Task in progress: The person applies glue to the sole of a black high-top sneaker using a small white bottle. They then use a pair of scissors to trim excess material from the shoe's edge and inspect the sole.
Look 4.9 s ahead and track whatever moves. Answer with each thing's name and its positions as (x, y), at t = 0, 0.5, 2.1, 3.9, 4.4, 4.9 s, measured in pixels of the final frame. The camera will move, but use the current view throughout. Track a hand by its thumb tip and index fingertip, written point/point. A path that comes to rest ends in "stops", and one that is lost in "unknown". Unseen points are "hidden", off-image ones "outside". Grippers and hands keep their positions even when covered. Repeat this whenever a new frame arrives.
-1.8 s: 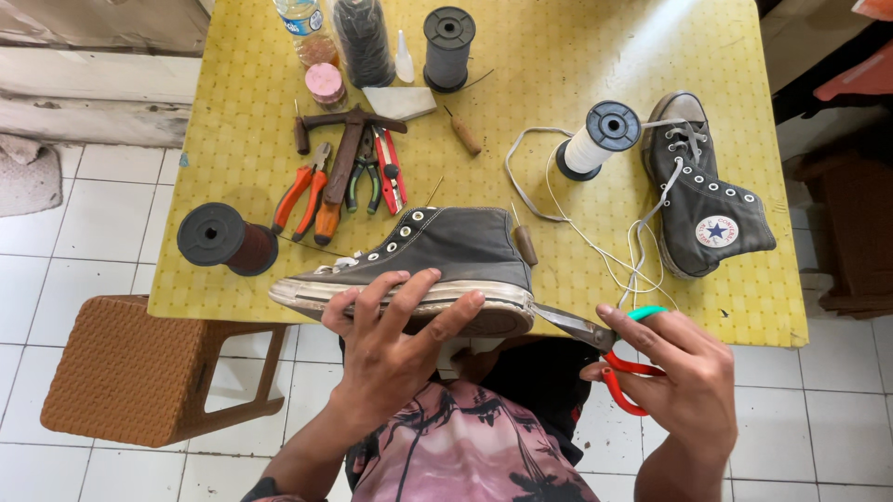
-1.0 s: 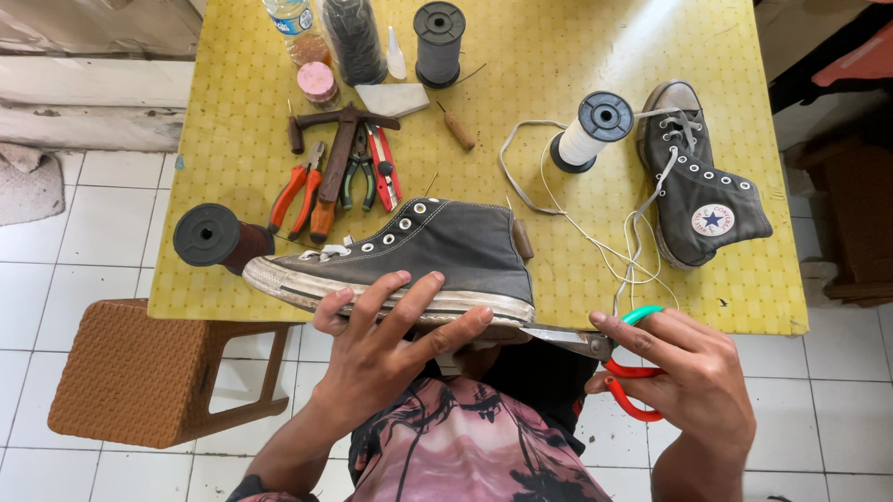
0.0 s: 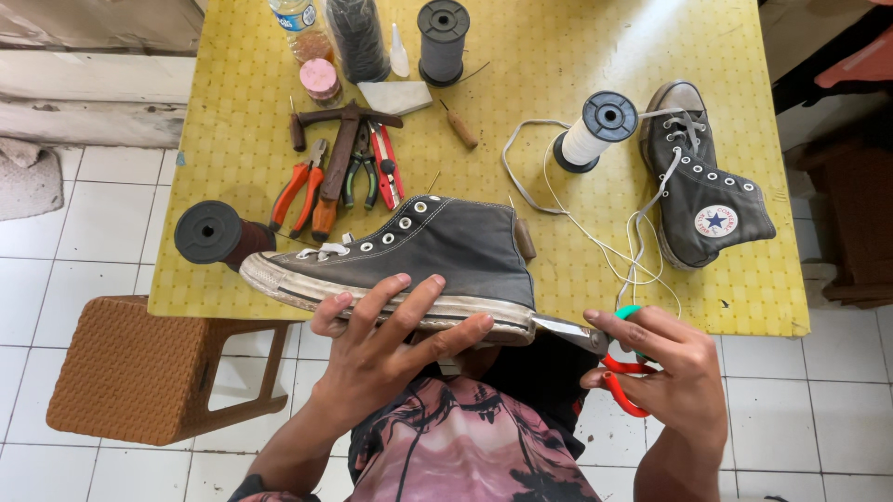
black high-top sneaker: (405, 271) (401, 266) (436, 253) (438, 265) stops
scissors with red and green handles: (607, 347) (603, 346) (585, 244) (573, 227) stops
left hand: (474, 342)/(488, 326) (467, 331)/(486, 319) (461, 281)/(511, 267) outside outside outside
right hand: (578, 375)/(593, 324) (575, 381)/(595, 326) (583, 269)/(596, 234) (575, 246)/(584, 228) (577, 251)/(584, 233) (577, 248)/(581, 235)

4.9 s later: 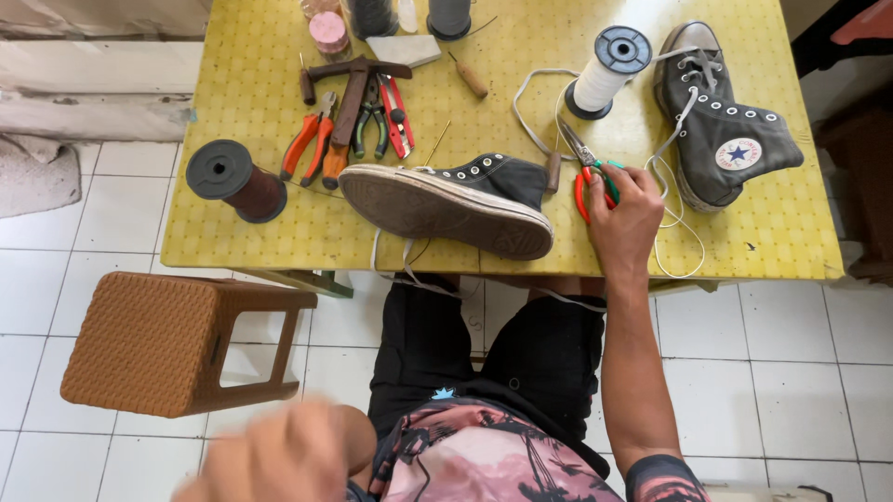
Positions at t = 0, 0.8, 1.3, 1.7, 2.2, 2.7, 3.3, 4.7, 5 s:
black high-top sneaker: (452, 206) (461, 205) (459, 207) (465, 197) (471, 204) (480, 202) (482, 203) (489, 198) (497, 194)
awl with a brown wooden handle: (553, 170) hidden hidden (592, 176) (574, 200) (549, 231) (546, 241) (553, 237) (567, 234)
left hand: (316, 426)/(327, 448) (433, 218)/(357, 164) (436, 218)/(371, 172) (439, 206)/(375, 161) (475, 222)/(443, 158) (484, 238)/(466, 177) (488, 226)/(464, 187) (499, 218)/(474, 174) (513, 217)/(487, 165)
right hand: (597, 187)/(601, 174) (551, 176)/(558, 161) (558, 195)/(555, 175) (599, 181)/(593, 163) (559, 216)/(543, 191) (515, 247)/(505, 223) (511, 256)/(503, 232) (524, 247)/(510, 222) (562, 232)/(521, 212)

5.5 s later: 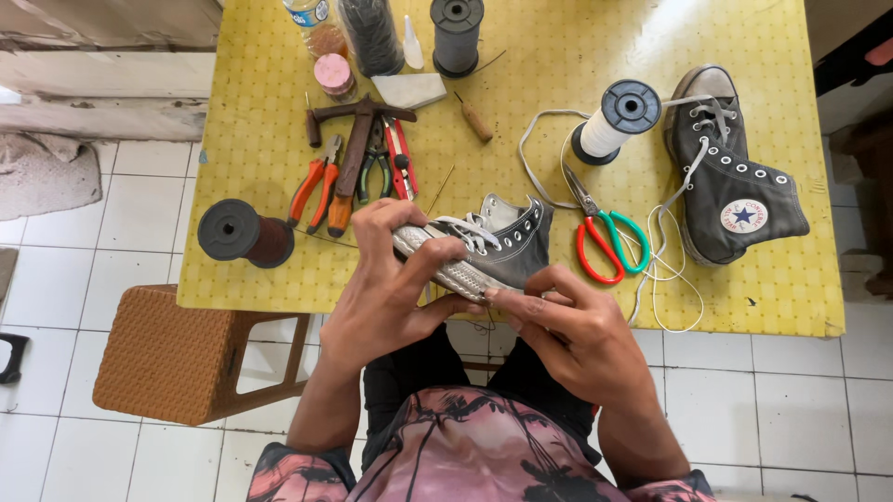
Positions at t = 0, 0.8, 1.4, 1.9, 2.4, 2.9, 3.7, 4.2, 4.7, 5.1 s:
black high-top sneaker: (481, 252) (485, 253) (478, 254) (480, 253) (472, 253) (451, 253) (421, 294) (426, 265) (453, 291) (491, 350)
awl with a brown wooden handle: (541, 300) (539, 325) (534, 300) (542, 310) (520, 306) (546, 308) (572, 305) (565, 339) (604, 320) (605, 350)
left hand: (487, 312)/(460, 262) (490, 301)/(466, 256) (484, 307)/(454, 259) (486, 306)/(457, 258) (474, 294)/(441, 230) (420, 285)/(369, 237) (373, 308)/(372, 226) (399, 277)/(437, 194) (356, 328)/(439, 250) (404, 409)/(450, 317)
right hand: (518, 320)/(492, 300) (544, 326)/(496, 299) (513, 318)/(488, 296) (512, 317)/(485, 301) (526, 314)/(477, 285) (513, 325)/(533, 277) (544, 308)/(532, 312) (534, 342)/(526, 298) (570, 325)/(568, 282) (550, 381)/(538, 327)

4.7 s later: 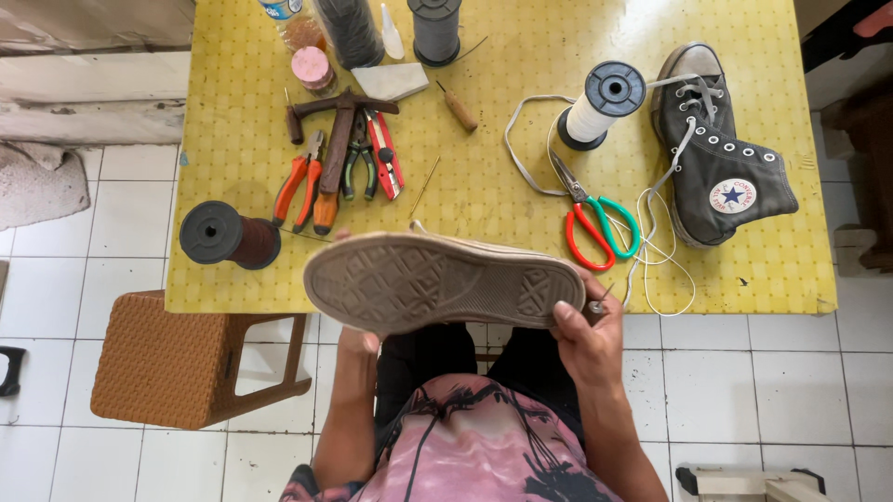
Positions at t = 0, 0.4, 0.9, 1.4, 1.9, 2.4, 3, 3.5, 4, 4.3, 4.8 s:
black high-top sneaker: (441, 283) (480, 342) (484, 338) (475, 354) (473, 360) (472, 365) (475, 359) (477, 326) (477, 314) (480, 325) (487, 321)
awl with a brown wooden handle: (596, 305) (596, 337) (548, 345) (521, 343) (528, 334) (529, 327) (528, 328) (524, 323) (532, 318) (537, 315) (546, 310)
left hand: (340, 326)/(422, 242) (392, 405)/(437, 310) (499, 370)/(474, 321) (467, 348)/(467, 330) (464, 337)/(466, 333) (458, 325)/(450, 361) (467, 346)/(467, 367) (464, 336)/(472, 322) (500, 367)/(493, 340) (495, 374)/(495, 369) (497, 330)/(487, 337)
right hand: (562, 312)/(559, 269) (542, 370)/(529, 316) (501, 351)/(505, 314) (485, 334)/(482, 318) (485, 328)/(485, 318) (489, 331)/(478, 331) (495, 331)/(487, 344) (497, 322)/(486, 312) (528, 327)/(502, 338) (506, 324)/(509, 354) (514, 285)/(504, 326)

